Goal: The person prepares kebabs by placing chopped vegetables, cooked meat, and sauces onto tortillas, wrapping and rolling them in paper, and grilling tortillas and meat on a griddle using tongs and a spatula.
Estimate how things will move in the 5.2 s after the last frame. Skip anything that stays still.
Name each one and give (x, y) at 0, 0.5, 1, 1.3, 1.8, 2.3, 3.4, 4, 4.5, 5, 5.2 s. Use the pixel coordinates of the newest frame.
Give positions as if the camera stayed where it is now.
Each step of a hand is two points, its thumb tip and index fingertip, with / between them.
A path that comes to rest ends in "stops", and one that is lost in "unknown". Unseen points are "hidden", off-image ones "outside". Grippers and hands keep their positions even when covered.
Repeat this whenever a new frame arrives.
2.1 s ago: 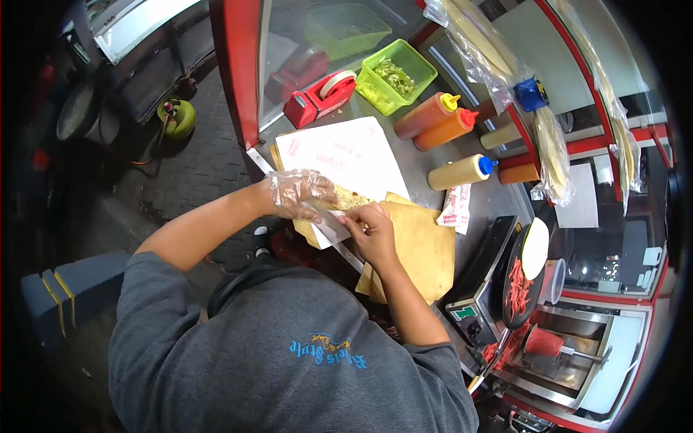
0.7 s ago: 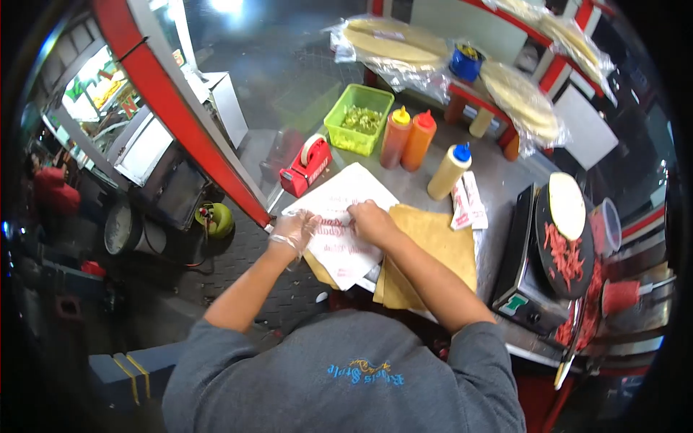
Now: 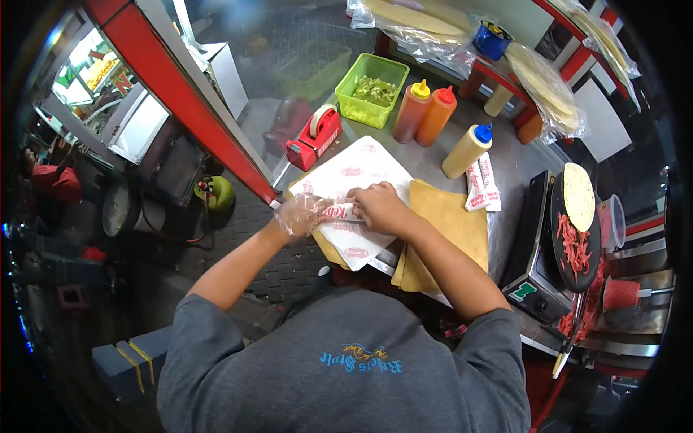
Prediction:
kebab rolled in printed paper: (340, 212) (342, 197) (340, 191) (350, 181) (335, 189) (358, 170) (350, 183) (358, 192) (374, 191) (373, 143) (368, 191)
left hand: (327, 220)/(330, 204) (325, 195)/(326, 185) (338, 205)/(337, 188) (331, 208)/(334, 185) (334, 207)/(338, 194) (333, 206)/(336, 191) (335, 213)/(340, 199) (342, 211)/(333, 181) (366, 213)/(360, 180) (362, 157)/(362, 143) (348, 213)/(355, 208)
right hand: (357, 213)/(353, 199) (361, 201)/(359, 192) (321, 162)/(322, 157) (279, 148)/(279, 151) (311, 144)/(312, 136) (305, 132)/(309, 131) (289, 183)/(293, 186) (356, 196)/(366, 215) (348, 204)/(357, 181) (387, 151)/(392, 154) (376, 214)/(385, 216)

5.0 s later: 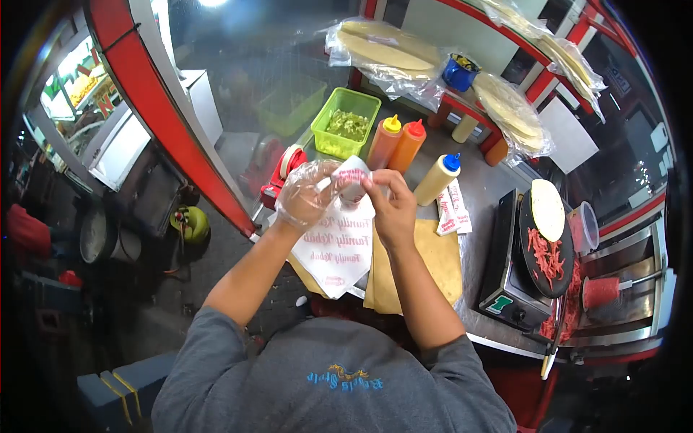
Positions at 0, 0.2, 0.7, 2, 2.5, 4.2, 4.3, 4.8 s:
kebab rolled in printed paper: (350, 179) (345, 224) (346, 219) (465, 218) (473, 186) (481, 196) stops
kebab rolled in printed paper: (445, 212) (445, 212) (445, 212) (445, 212) (461, 179) (454, 186) stops
kebab rolled in printed paper: (460, 209) (460, 209) (460, 209) (460, 209) (471, 177) (468, 194) stops
stack of printed wrapping papers: (334, 236) (334, 236) (334, 236) (334, 236) (334, 236) (401, 243) (410, 254) (421, 257)
left hand: (339, 192)/(339, 179) (326, 244)/(332, 239) (334, 256)/(330, 237) (358, 262)/(361, 236) (383, 277)/(385, 260) (365, 260)/(359, 258) (373, 265)/(360, 261) (483, 127)/(479, 115)
right hand: (363, 186)/(367, 188) (353, 244)/(361, 245) (266, 185)/(266, 190) (461, 223)/(469, 204) (465, 200)/(482, 181) (551, 324)/(554, 322) (532, 326)/(538, 321) (516, 322)/(524, 318)

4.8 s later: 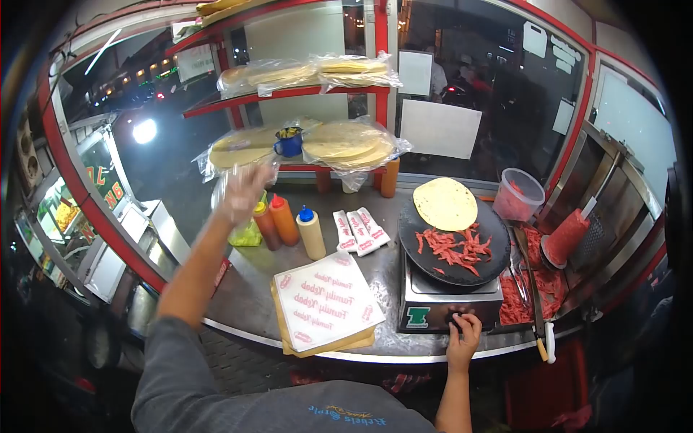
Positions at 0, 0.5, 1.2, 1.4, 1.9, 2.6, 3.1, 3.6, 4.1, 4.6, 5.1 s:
left hand: (266, 180)/(270, 173) (280, 51)/(276, 39) (283, 67)/(277, 65) (284, 66)/(279, 63) (270, 69)/(273, 66) (282, 68)/(292, 64) (286, 65)/(285, 66) (284, 60)/(282, 59) (273, 60)/(276, 45) (273, 58)/(270, 55) (265, 57)/(270, 52)

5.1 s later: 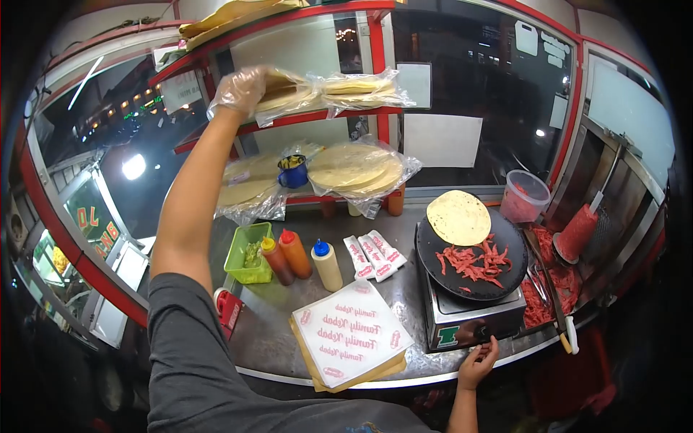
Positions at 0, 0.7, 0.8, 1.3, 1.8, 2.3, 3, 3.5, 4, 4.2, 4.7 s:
plain tortilla: (281, 79) (368, 175) (363, 175) (364, 183) stops
plain tortilla: hidden hidden hidden hidden (360, 83) (342, 72) (400, 191) (366, 167) stops
metal tongs: (537, 281) (537, 281) (537, 281) (537, 281) (537, 281) (537, 276) (515, 250) (511, 253) (526, 270) (510, 247) (496, 285)
left hand: (261, 81)/(266, 74) (346, 164)/(344, 169) (340, 148)/(336, 149) (374, 80)/(360, 79) (364, 76)/(366, 69) (335, 65)/(345, 55) (408, 160)/(399, 156) (363, 174)/(350, 152) (422, 392)/(418, 375) (429, 399)/(432, 383) (356, 411)/(362, 397)
right hand: (479, 348)/(493, 336) (480, 348)/(494, 338) (480, 348)/(494, 338) (476, 350)/(489, 338) (533, 314)/(538, 307) (543, 295)/(550, 289) (530, 268)/(528, 263) (533, 250)/(534, 254) (541, 279)/(544, 267) (518, 263)/(518, 261) (508, 297)/(511, 287)

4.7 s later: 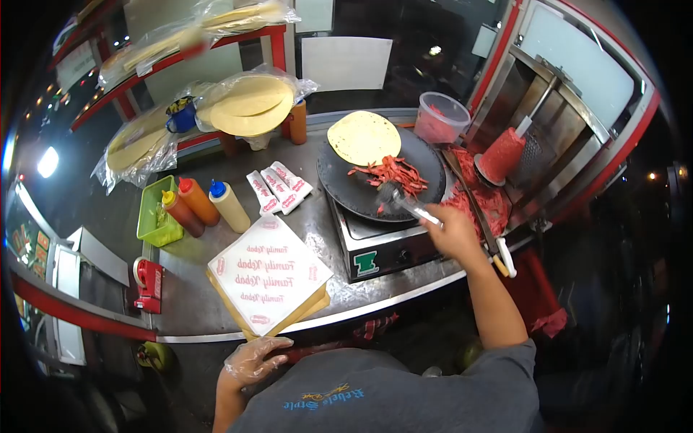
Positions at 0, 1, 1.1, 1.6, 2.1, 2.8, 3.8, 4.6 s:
metal tongs: (410, 206) (507, 221) (509, 232) (465, 191) (416, 139) (405, 125) (458, 172) (450, 180)
long wooden spatula: (471, 200) (499, 203) (503, 206) (471, 183) (404, 200) (320, 218) (455, 196) (430, 175)
pile of red meat strips: (390, 174) (394, 181) (394, 181) (394, 181) (394, 181) (394, 181) (450, 150) (453, 164)
left hand: (287, 359)/(289, 343) (455, 260)/(456, 261) (479, 238)/(477, 242) (468, 259)/(438, 227) (394, 279)/(374, 246) (319, 314)/(303, 272) (437, 273)/(423, 237) (421, 251)/(398, 218)
right hand: (424, 218)/(428, 207) (486, 246)/(493, 245) (488, 251)/(493, 252) (478, 202)/(479, 199) (424, 137)/(435, 152) (412, 134)/(418, 132) (471, 185)/(472, 176) (465, 189)/(467, 185)

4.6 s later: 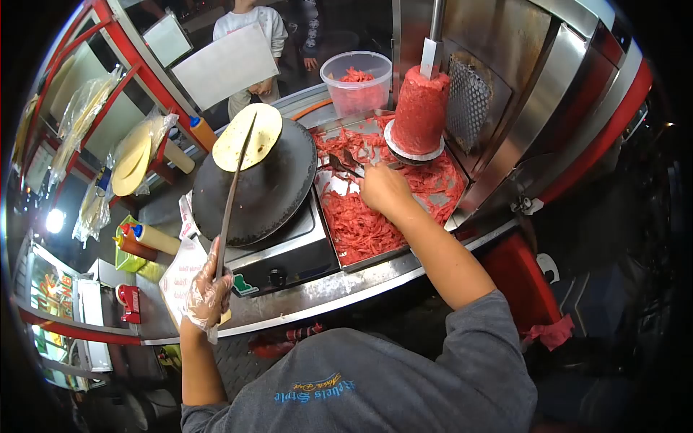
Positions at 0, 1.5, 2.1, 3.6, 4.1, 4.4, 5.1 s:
toasted tortilla: (247, 137) (234, 155) (222, 161) (221, 160) (221, 172) stops
metal tongs: (349, 167) (316, 140) (270, 172) (259, 190) (250, 258) (248, 291) (244, 191)
long wooden spatula: (232, 197) (204, 241) (183, 255) (176, 236) (159, 254) (148, 249) (153, 261)
single long meat strip: hidden hidden (239, 209) (229, 197) (236, 201) (236, 201) (245, 202)
left hand: (231, 289)/(222, 249) (204, 312)/(202, 279) (184, 327)/(185, 295) (174, 305)/(176, 273) (152, 323)/(157, 293) (144, 317)/(149, 289) (150, 334)/(154, 305)
right hand: (364, 177)/(374, 168) (336, 166)/(337, 145) (286, 195)/(292, 175) (279, 204)/(280, 179) (265, 281)/(268, 264) (269, 291)/(262, 281) (268, 188)/(268, 174)

